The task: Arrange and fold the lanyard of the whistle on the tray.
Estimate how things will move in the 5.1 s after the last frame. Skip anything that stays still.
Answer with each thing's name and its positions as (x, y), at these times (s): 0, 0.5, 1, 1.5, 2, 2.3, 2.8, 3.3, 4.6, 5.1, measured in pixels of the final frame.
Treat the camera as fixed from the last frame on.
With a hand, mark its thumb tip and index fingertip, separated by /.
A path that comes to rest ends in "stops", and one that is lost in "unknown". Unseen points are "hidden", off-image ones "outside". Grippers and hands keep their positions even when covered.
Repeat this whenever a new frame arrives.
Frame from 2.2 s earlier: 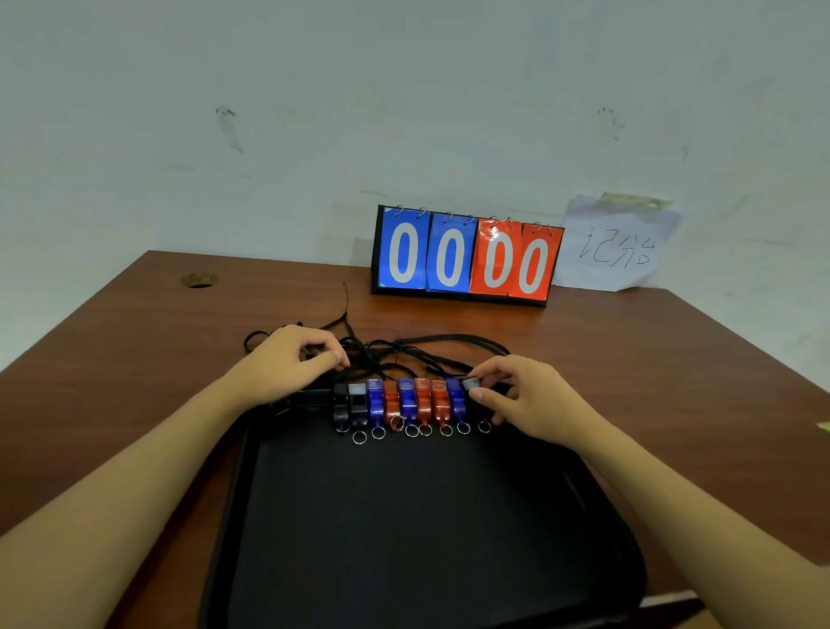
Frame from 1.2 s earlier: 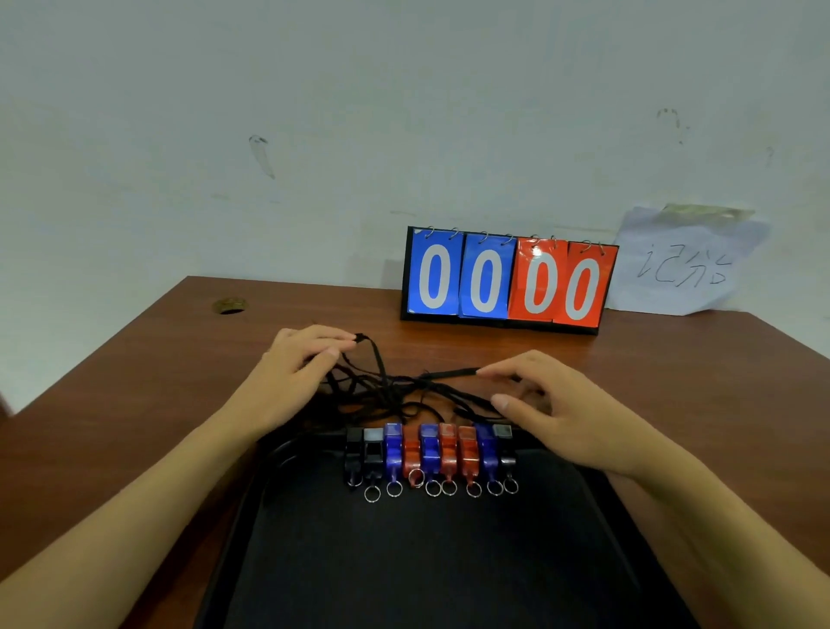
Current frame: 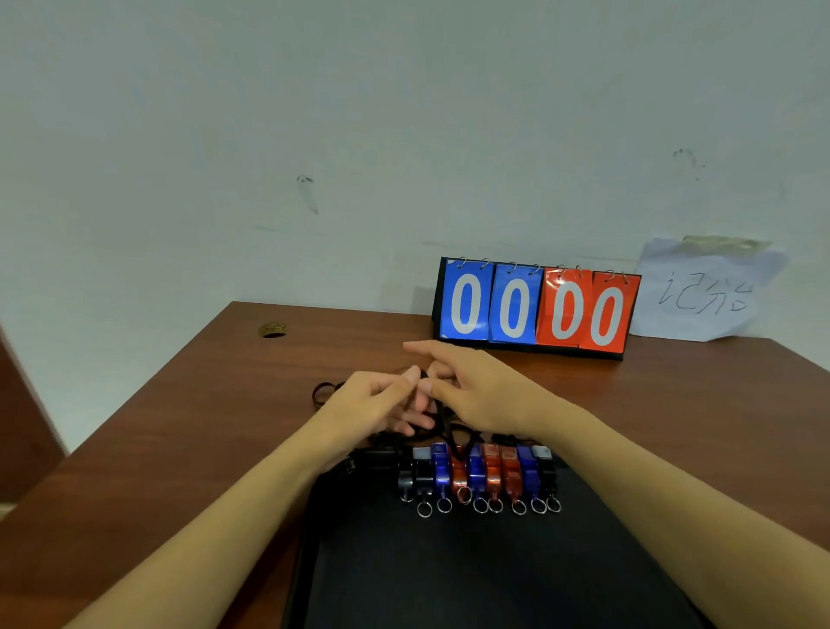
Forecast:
black lanyard: (431, 402) (435, 375) (454, 378) (459, 407) (481, 415) (470, 438) (491, 456) (472, 399) (508, 574) (449, 559)
black lanyard: (555, 414) (555, 414) (555, 414) (555, 414) (555, 414) (555, 414) (555, 414) (555, 414) (555, 414) (586, 436)
left hand: (419, 371)/(432, 405) (396, 365)/(409, 370) (365, 359)/(381, 353) (338, 364)/(349, 367) (401, 385)/(396, 375) (442, 401)/(436, 398) (479, 468)/(493, 473) (410, 390)/(410, 376) (426, 525)/(432, 463) (383, 508)/(407, 488)
right hand: (419, 382)/(400, 340) (456, 385)/(435, 345) (507, 392)/(484, 369) (567, 402)/(555, 386) (563, 397)/(562, 395) (540, 428)/(524, 381) (511, 469)/(489, 451) (558, 408)/(559, 406) (588, 464)/(586, 457) (498, 389)/(492, 387)

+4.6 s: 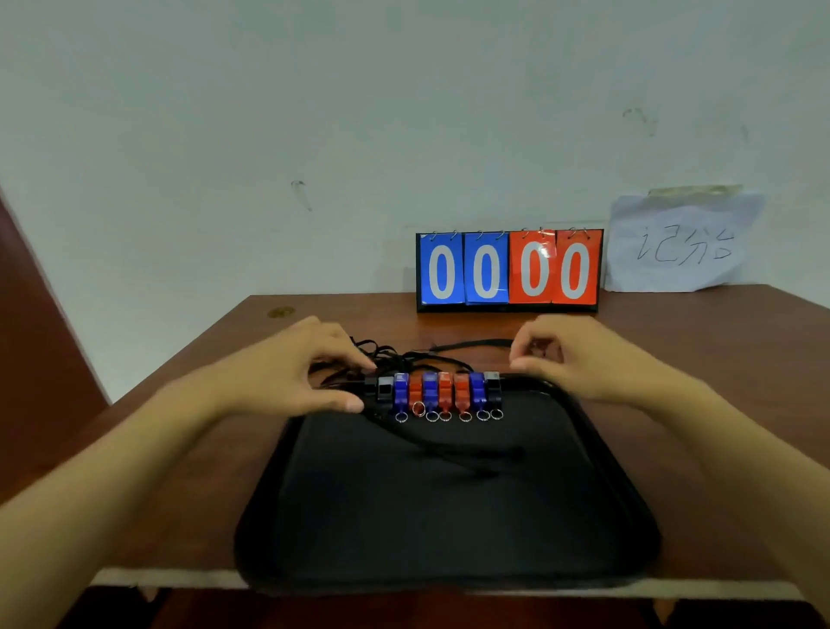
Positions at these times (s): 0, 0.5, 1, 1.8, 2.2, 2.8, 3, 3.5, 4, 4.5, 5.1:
black lanyard: (434, 449) (405, 459) stops
black lanyard: (493, 342) (528, 354) (514, 364) (496, 344) (496, 344) (464, 307) (441, 315) (444, 324) (436, 346) (454, 342) (437, 316)
left hand: (363, 409)/(377, 372) (349, 421)/(369, 406) (361, 399)/(374, 399) (400, 318)/(397, 333) (411, 333)/(403, 305) (393, 292)/(381, 308) (373, 297)/(354, 306) (349, 309)/(355, 312) (384, 306)/(385, 309) (445, 337)/(447, 334) (383, 308)/(382, 301)
right hand: (512, 368)/(511, 363) (461, 334)/(456, 334) (453, 349)/(449, 346) (453, 301)/(447, 302) (452, 295)/(446, 296) (477, 304)/(478, 320) (500, 308)/(495, 319) (526, 319)/(523, 322) (501, 316)/(501, 317) (458, 344)/(451, 317) (499, 321)/(493, 316)

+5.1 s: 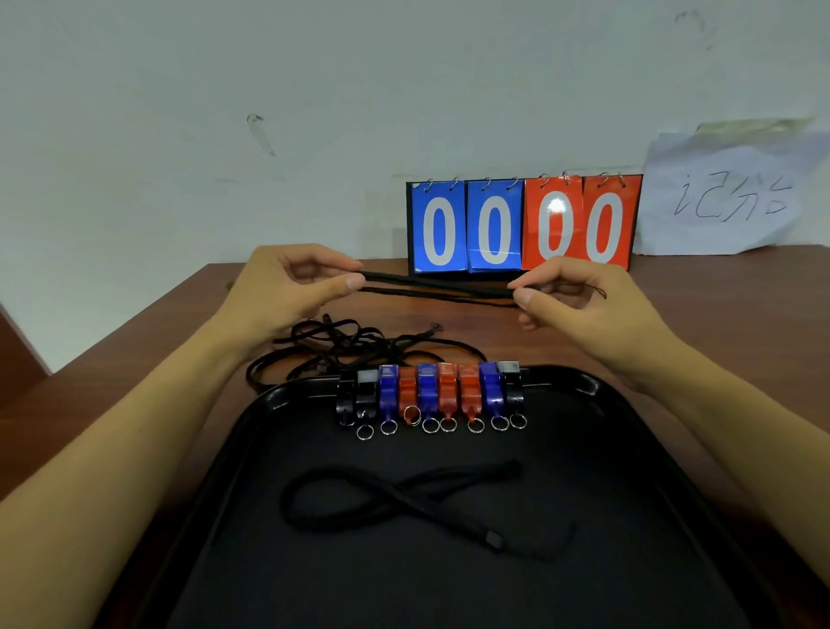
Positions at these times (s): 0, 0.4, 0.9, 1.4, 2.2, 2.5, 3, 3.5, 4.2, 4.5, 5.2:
black lanyard: (436, 288) (419, 323) (425, 411) (427, 435) stops
black lanyard: hidden hidden hidden (394, 347) (410, 346) (424, 347) (476, 333) (451, 317) (421, 296) stops
left hand: (361, 278)/(360, 268) (328, 324)/(336, 317) (335, 415)/(336, 419) (337, 338)/(341, 350) (395, 344)/(403, 355) (397, 342)/(400, 355) (433, 334)/(451, 330) (392, 335)/(390, 337) (369, 303)/(366, 307) (363, 279)/(362, 280) (399, 302)/(406, 294)
right hand: (522, 294)/(514, 287) (513, 324)/(501, 317) (535, 400)/(504, 381) (522, 369)/(498, 358) (514, 328)/(493, 330) (523, 330)/(503, 333) (495, 326)/(471, 306) (507, 293)/(497, 277) (498, 304)/(485, 288) (504, 319)/(497, 317) (486, 308)/(470, 321)

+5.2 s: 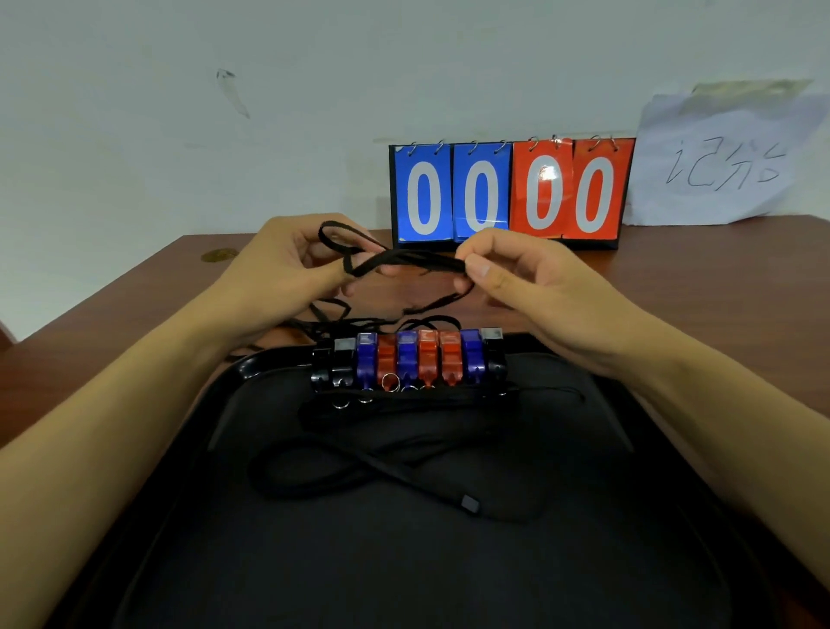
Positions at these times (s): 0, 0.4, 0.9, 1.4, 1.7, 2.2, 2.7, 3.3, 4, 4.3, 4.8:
black lanyard: (396, 259) (420, 264) (423, 269) (416, 257) (399, 262) (383, 220) (387, 262) (410, 261) (382, 390) (387, 427) (387, 427)
black lanyard: hidden hidden hidden hidden hidden hidden hidden (471, 315) (471, 315) (471, 315) (500, 319)
left hand: (375, 263)/(382, 255) (345, 274)/(351, 270) (341, 265)/(345, 260) (330, 249)/(335, 247) (306, 241)/(316, 235) (303, 200)/(323, 202) (383, 224)/(389, 237) (325, 253)/(325, 257) (285, 383)/(274, 392) (289, 299)/(280, 341) (360, 283)/(367, 303)
right hand: (465, 268)/(449, 282) (498, 254)/(485, 254) (505, 242)/(495, 247) (501, 256)/(492, 257) (506, 254)/(498, 257) (508, 247)/(500, 247) (464, 290)/(448, 298) (503, 267)/(489, 265) (496, 376)/(467, 368) (526, 255)/(508, 276) (550, 331)/(540, 324)

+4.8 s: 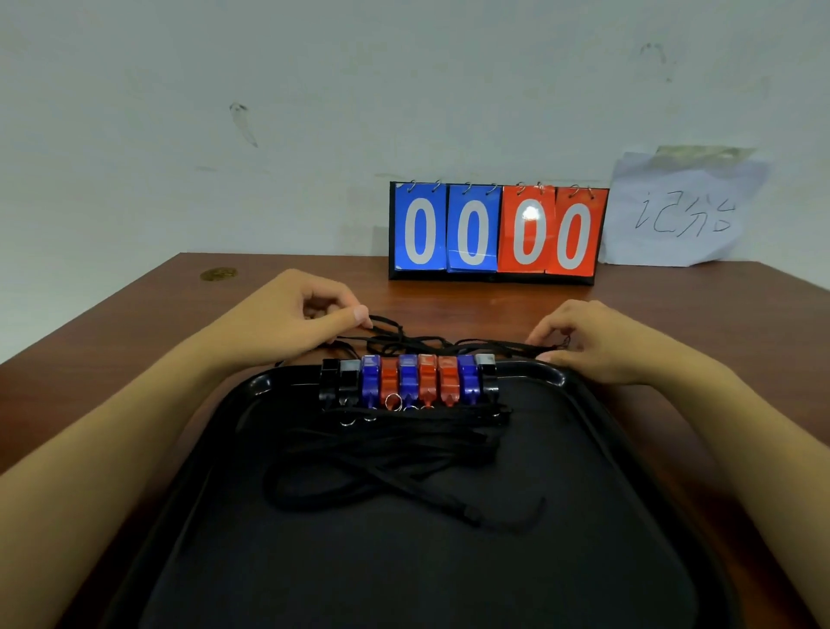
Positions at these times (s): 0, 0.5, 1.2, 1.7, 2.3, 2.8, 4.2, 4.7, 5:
black lanyard: (493, 346) (428, 319) (406, 313) (392, 306) (377, 306) (355, 311) (407, 308) (398, 337) (398, 375)
left hand: (369, 309)/(374, 328) (392, 323)/(409, 296) (342, 309)/(342, 310) (378, 291)/(383, 278) (393, 294)/(392, 288) (373, 298)/(383, 288) (341, 320)/(338, 308) (324, 350)/(312, 354) (310, 380)/(297, 389)
right hand: (536, 358)/(527, 352) (437, 314)/(428, 307) (481, 330)/(475, 330) (436, 329)/(428, 342) (416, 325)/(403, 339) (405, 333)/(388, 343) (489, 317)/(482, 316) (490, 338)/(464, 325) (483, 370)/(485, 359)

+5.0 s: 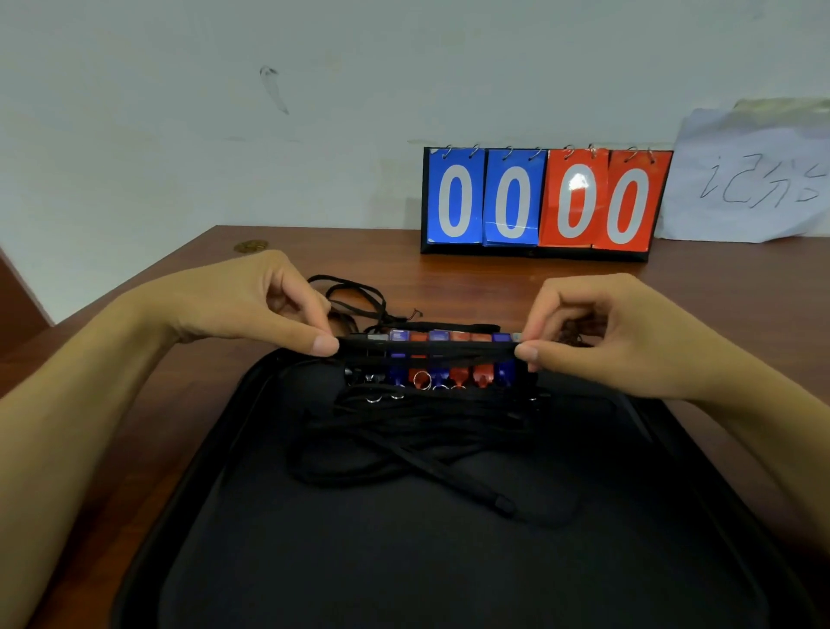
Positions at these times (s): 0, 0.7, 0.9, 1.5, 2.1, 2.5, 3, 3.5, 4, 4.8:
black lanyard: (428, 351) (433, 411) stops
black lanyard: (363, 305) (363, 305) (363, 305) (397, 316) (472, 294) (523, 265) (485, 246) (471, 259) (456, 297) (484, 265)
left hand: (336, 354)/(322, 362) (356, 287)/(363, 294) (383, 274)/(383, 273) (386, 293)/(385, 290) (458, 252)/(453, 233) (443, 227)/(443, 232) (402, 222)/(405, 231) (396, 267)/(391, 280) (376, 258)/(373, 267) (397, 267)/(400, 271)
right hand: (523, 350)/(525, 338) (513, 334)/(500, 341) (517, 332)/(504, 334) (523, 318)/(512, 317) (499, 322)/(462, 284) (524, 296)/(500, 247) (559, 282)/(537, 232) (559, 281)/(546, 229) (568, 273)/(558, 222) (539, 273)/(508, 260)

